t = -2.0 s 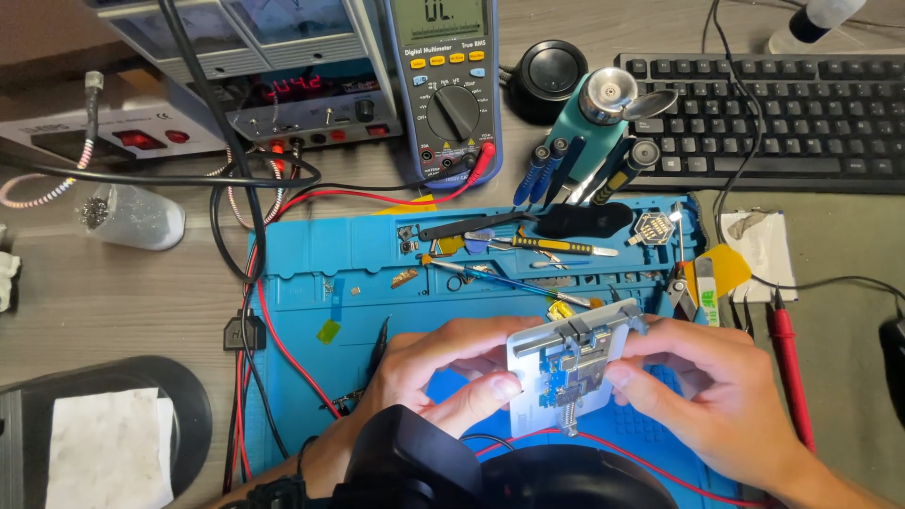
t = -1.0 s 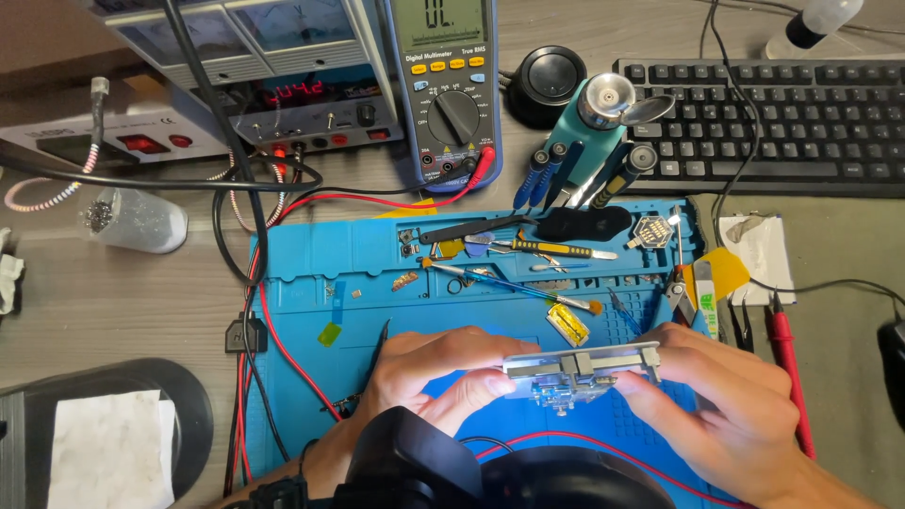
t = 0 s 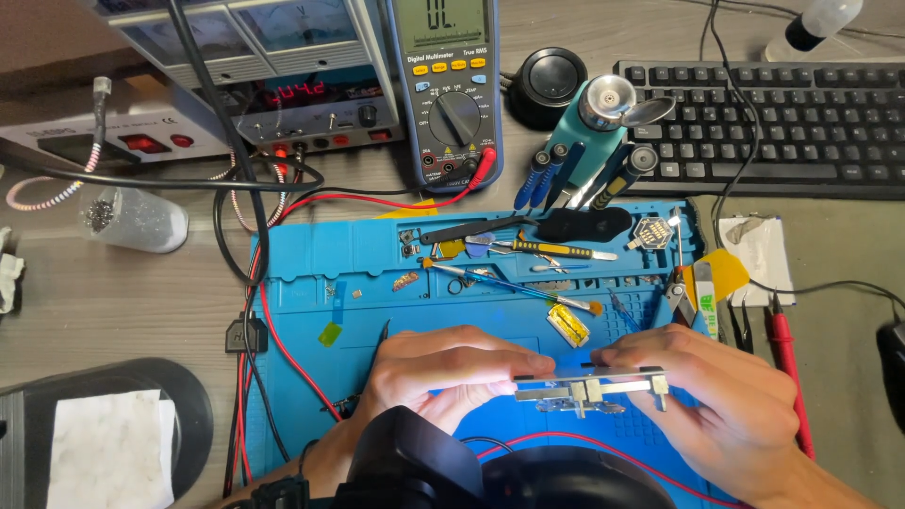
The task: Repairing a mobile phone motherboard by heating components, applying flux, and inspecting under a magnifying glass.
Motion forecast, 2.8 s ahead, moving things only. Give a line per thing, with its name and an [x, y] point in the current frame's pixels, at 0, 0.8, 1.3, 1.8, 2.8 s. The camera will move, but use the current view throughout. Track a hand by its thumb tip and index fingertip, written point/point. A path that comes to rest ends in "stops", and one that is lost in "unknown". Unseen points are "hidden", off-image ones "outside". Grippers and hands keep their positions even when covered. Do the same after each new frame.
metal PCB holder with blue phone motherboard: [585, 389] [583, 385] [560, 351] [549, 368] [545, 375]
left hand: [492, 410]/[536, 367] [501, 375]/[542, 355] [496, 341]/[522, 325] [492, 354]/[525, 299] [490, 363]/[526, 311]
right hand: [620, 396]/[613, 365] [618, 371]/[606, 364] [593, 377]/[597, 363] [660, 325]/[636, 321] outside

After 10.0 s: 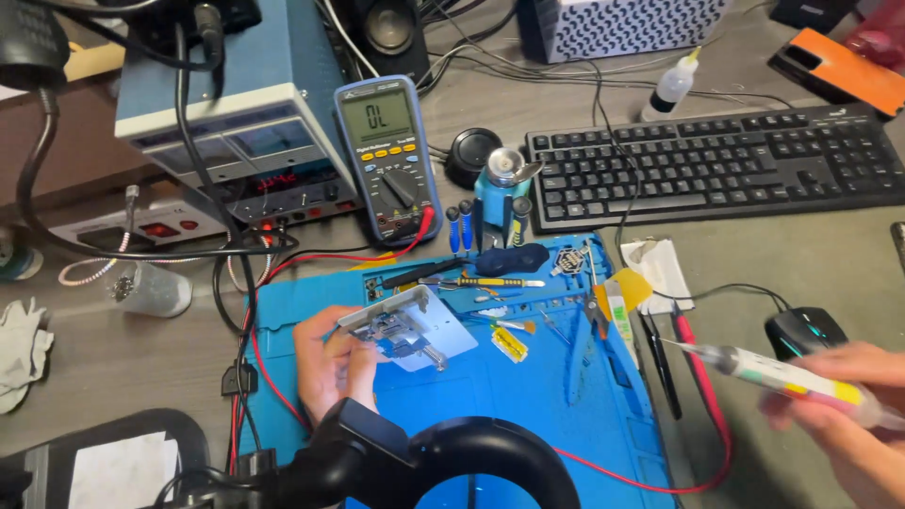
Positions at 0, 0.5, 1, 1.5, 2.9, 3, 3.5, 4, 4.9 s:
metal PCB holder with blue phone motherboard: [410, 329] [383, 314] [420, 324] [462, 352] [478, 360] stops
flux syringe with yellow label: [792, 382] [579, 290] [548, 284] [614, 300] [551, 228] [550, 231] [546, 231] stops
left hand: [369, 342]/[351, 317] [345, 322]/[338, 296] [381, 321]/[390, 300] [423, 340]/[430, 320] [447, 353]/[444, 338] stops
right hand: [809, 414]/[814, 374] [567, 285]/[566, 281] [544, 277]/[525, 270] [614, 266]/[588, 321] [564, 165]/[553, 248] [562, 165]/[553, 249] [554, 168]/[549, 251] [552, 170]/[548, 251] [551, 175]/[543, 256]

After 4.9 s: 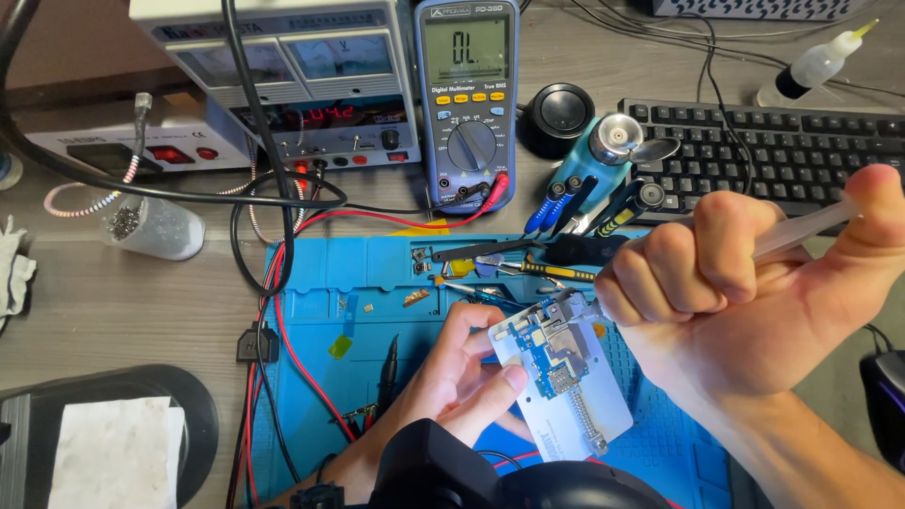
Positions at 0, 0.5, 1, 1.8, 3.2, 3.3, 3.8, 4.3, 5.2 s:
metal PCB holder with blue phone motherboard: [560, 376] [559, 377] [559, 376] [559, 378] [522, 378] [522, 379] [527, 379] [524, 384] [519, 370]
flux syringe with yellow label: [735, 252] [736, 252] [743, 257] [827, 280] [709, 269] stops
thin blue-handled pick tool: hidden hidden hidden hidden hidden hidden [643, 343] [648, 343] [691, 347]
left hand: [526, 368]/[513, 338] [525, 368]/[513, 338] [526, 367]/[514, 337] [508, 354]/[507, 318] [486, 322]/[506, 315] [484, 319]/[508, 316] [528, 403]/[520, 305] [536, 436]/[537, 308] [532, 429]/[515, 296]
right hand: [881, 186]/[745, 288] [884, 185]/[744, 289] [888, 194]/[746, 296] outside/[843, 323] [652, 339]/[661, 328] [636, 362]/[646, 358] [635, 344]/[648, 345] [638, 357]/[641, 354] [669, 351]/[641, 337]

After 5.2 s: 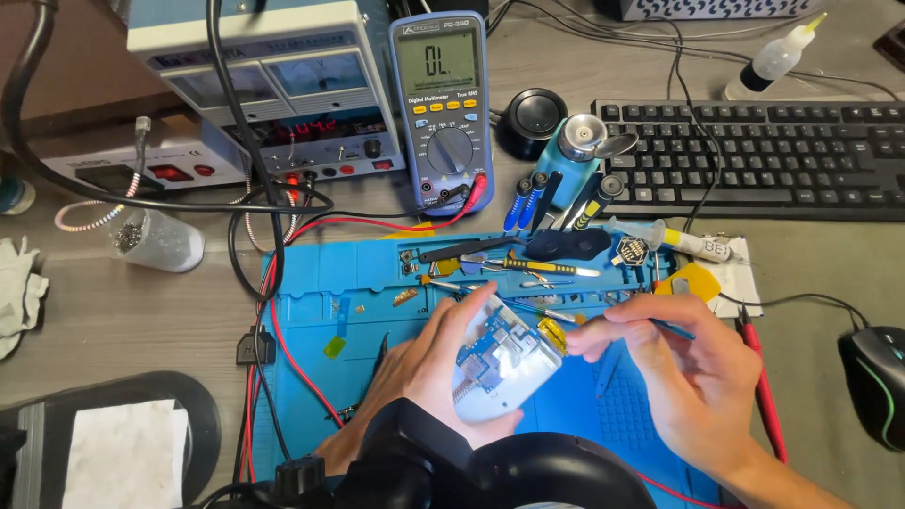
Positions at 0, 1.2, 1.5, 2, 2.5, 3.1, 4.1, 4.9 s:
metal PCB holder with blue phone motherboard: [502, 359] [488, 349] [486, 354] [485, 375] [462, 412] [464, 414] [475, 432] outside
thin blue-handled pick tool: [653, 324] [663, 353] [678, 359] [647, 351] [604, 419] [595, 437] [730, 482] hidden
black magnifying lamp with articulated arm: [407, 460] [407, 460] [407, 460] [407, 460] [407, 460] [407, 460] [407, 460] [411, 429]
left hand: [517, 415]/[495, 289] [512, 386]/[474, 340] [515, 395]/[479, 333] [488, 426]/[497, 339] [464, 424]/[499, 376] [463, 423]/[495, 380] [464, 475]/[500, 397] outside
right hand: [632, 329]/[609, 318] [645, 358]/[618, 336] [683, 374]/[625, 339] [647, 357]/[607, 362] [590, 445]/[569, 423] [585, 499]/[552, 422] [714, 476]/[671, 454] unknown

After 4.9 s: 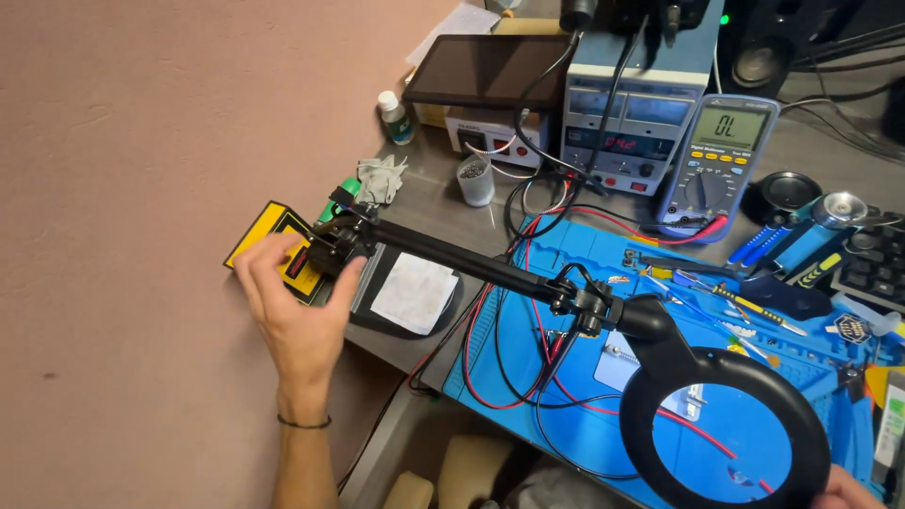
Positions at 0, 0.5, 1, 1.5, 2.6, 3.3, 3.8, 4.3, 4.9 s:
black magnifying lamp with articulated arm: [643, 322] [667, 318] [630, 303] [621, 297] [640, 304] [648, 311] [644, 309] [613, 381] [600, 351]
left hand: [362, 263]/[314, 245] [364, 235]/[333, 210] [357, 223]/[328, 212] [351, 219]/[324, 214] [458, 240]/[416, 185] [474, 232]/[430, 186] [480, 256]/[422, 204] [411, 312]/[375, 242] [593, 409]/[582, 326]

